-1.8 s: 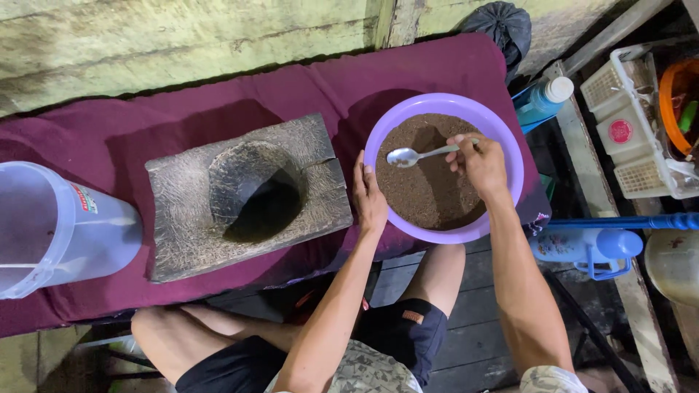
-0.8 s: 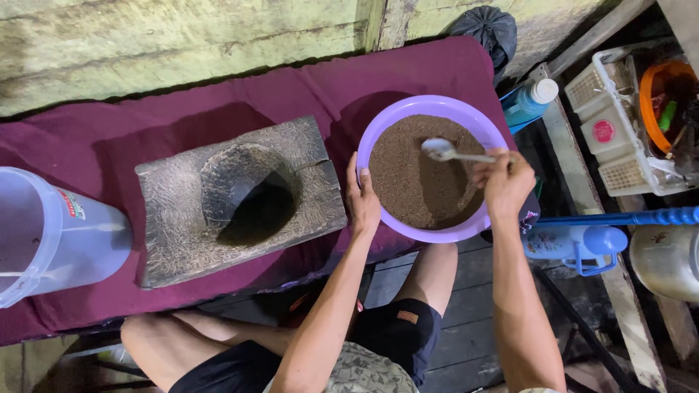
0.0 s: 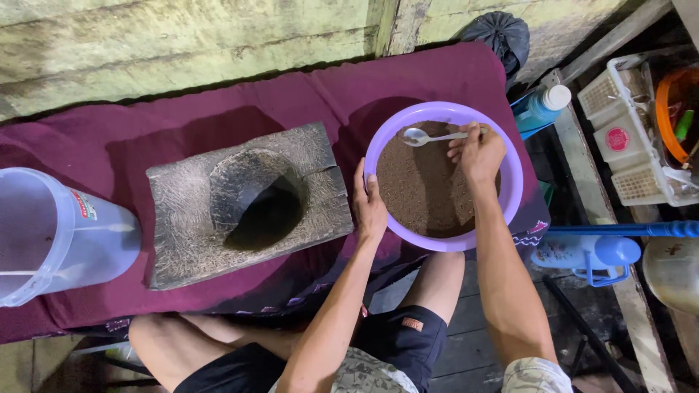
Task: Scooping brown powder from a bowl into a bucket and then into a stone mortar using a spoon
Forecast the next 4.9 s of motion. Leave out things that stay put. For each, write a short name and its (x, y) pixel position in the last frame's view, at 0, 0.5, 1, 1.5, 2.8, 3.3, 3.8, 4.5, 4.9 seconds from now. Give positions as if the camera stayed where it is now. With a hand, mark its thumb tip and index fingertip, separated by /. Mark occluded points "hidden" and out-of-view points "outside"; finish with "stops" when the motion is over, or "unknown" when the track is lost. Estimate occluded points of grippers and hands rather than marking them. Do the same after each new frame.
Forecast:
metal spoon: (433, 138) (477, 142) (501, 172) (491, 190) (484, 184) (466, 213) (479, 221) (484, 213) (508, 191)
right hand: (477, 124)/(461, 132) (524, 139)/(507, 145) (547, 170)/(531, 175) (547, 195)/(527, 199) (530, 185)/(516, 186) (512, 205)/(501, 208) (523, 205)/(511, 208) (521, 185)/(511, 194) (548, 162)/(535, 173)

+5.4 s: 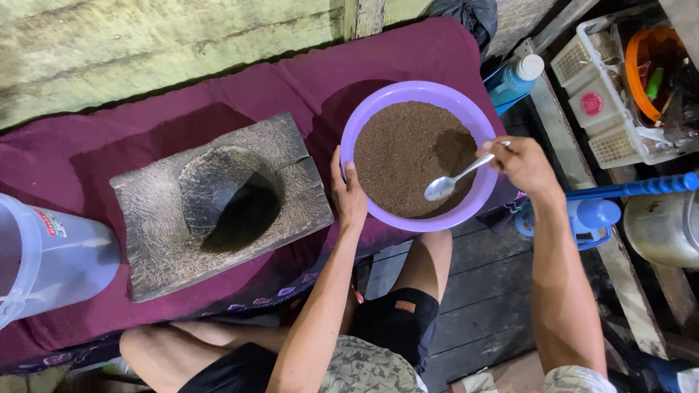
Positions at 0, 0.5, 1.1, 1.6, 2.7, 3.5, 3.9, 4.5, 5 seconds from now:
metal spoon: (457, 179) (470, 154) (451, 159) (424, 182) (448, 153) (435, 160) (441, 166) (412, 183) (430, 170)
right hand: (487, 143)/(478, 158) (520, 129)/(500, 136) (488, 131)/(478, 137) (464, 159)/(450, 163) (492, 150)/(475, 152) (481, 160)/(465, 160) (490, 160)/(475, 162) (450, 169)/(440, 172) (478, 163)/(462, 161)

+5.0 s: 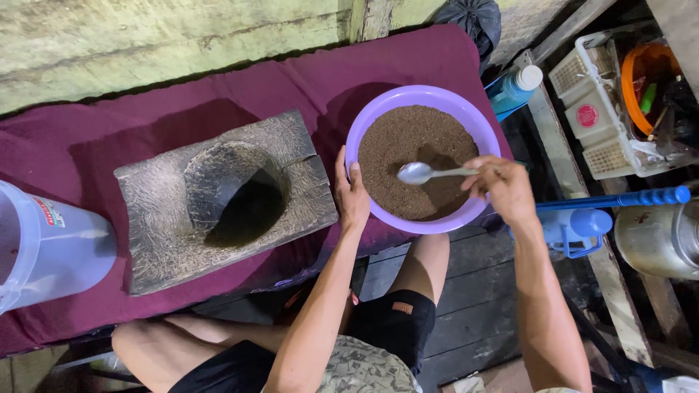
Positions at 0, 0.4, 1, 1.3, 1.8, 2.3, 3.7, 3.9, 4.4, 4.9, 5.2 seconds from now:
metal spoon: (434, 172) (434, 153) (415, 154) (457, 148) (442, 168) (410, 150) (456, 148) (430, 173) (452, 144) (426, 161) (418, 143)
left hand: (352, 166)/(342, 145) (352, 165)/(343, 146) (353, 166)/(342, 146) (352, 165)/(342, 146) (358, 150)/(346, 141) (358, 157)/(352, 151) (368, 171)/(358, 167) (360, 166)/(349, 163) (364, 156)/(355, 147) (373, 189)/(358, 181) (375, 149)/(355, 129)
right hand: (481, 167)/(465, 165) (476, 145)/(462, 148) (453, 149)/(440, 152) (491, 150)/(478, 153) (469, 164)/(460, 175) (440, 150)/(429, 159) (488, 152)/(476, 156) (472, 172)/(456, 179) (471, 154)/(469, 154) (438, 180)/(431, 176) (426, 165)/(422, 158)

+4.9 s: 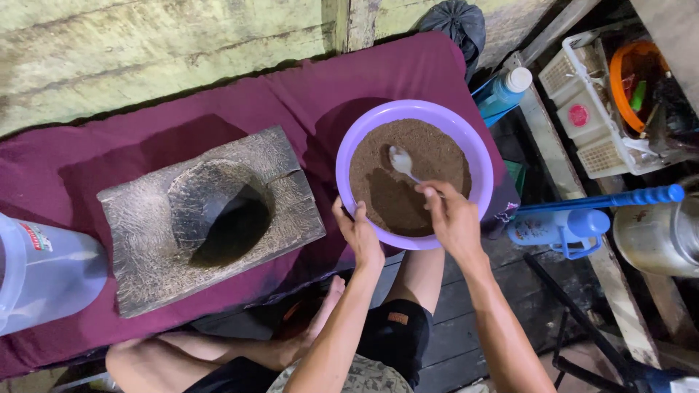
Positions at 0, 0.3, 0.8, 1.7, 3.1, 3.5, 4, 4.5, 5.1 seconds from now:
metal spoon: (410, 172) (403, 153) (438, 161) (446, 169) (436, 160) (458, 159) (461, 165) (429, 176) (439, 171)
left hand: (360, 201)/(345, 193) (360, 161)/(339, 141) (346, 156)/(342, 135) (344, 155)/(340, 144) stops
right hand: (423, 191)/(415, 186) (412, 175)/(407, 168) (432, 173)/(435, 170) (441, 185)/(445, 182) (463, 183)/(448, 173) (516, 178)/(501, 178) (495, 179)/(481, 176) (455, 189)/(440, 189) (455, 190)/(447, 186)

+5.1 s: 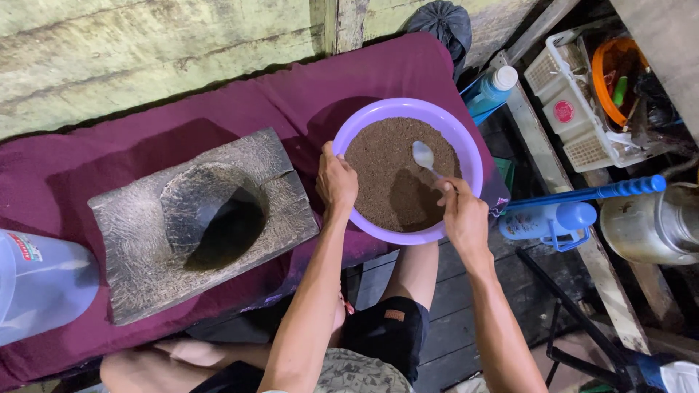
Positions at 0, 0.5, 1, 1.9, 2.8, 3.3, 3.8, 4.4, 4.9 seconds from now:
metal spoon: (431, 168) (432, 159) (420, 163) (409, 154) (411, 162) (442, 185) (435, 183) (389, 193) (407, 194)
right hand: (447, 187)/(440, 183) (438, 170)/(429, 166) (427, 181)/(418, 177) (413, 177)/(409, 170) (413, 192)/(411, 185) (432, 204)/(434, 198) (427, 202)/(428, 196) (386, 221)/(385, 213) (412, 226)/(410, 218)

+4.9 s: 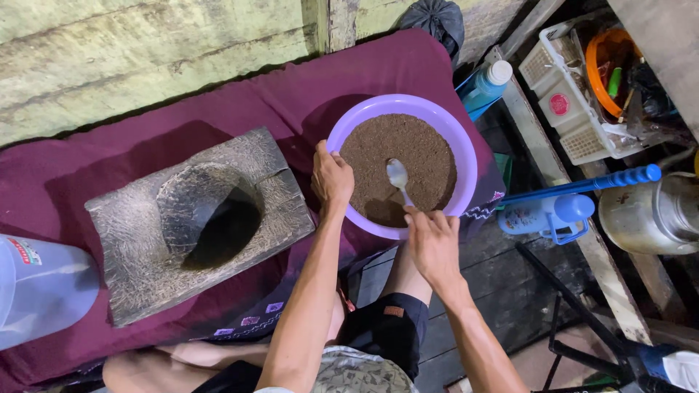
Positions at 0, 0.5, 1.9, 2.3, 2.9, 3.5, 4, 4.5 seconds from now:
metal spoon: (402, 188) (375, 197) (444, 188) (408, 192) (435, 203) (383, 223) (398, 220) (367, 208)
left hand: (333, 154)/(326, 142) (330, 156)/(325, 140) (335, 176)/(324, 152) (333, 171)/(323, 149) (332, 171)/(323, 149) (332, 172)/(322, 149) (332, 171)/(323, 150) (321, 175)/(324, 159)
right hand: (408, 219)/(406, 211) (393, 225)/(387, 218) (440, 208)/(440, 203) (404, 218)/(405, 211) (431, 232)/(431, 223) (406, 254)/(397, 250) (415, 252)/(410, 245) (385, 230)/(379, 225)

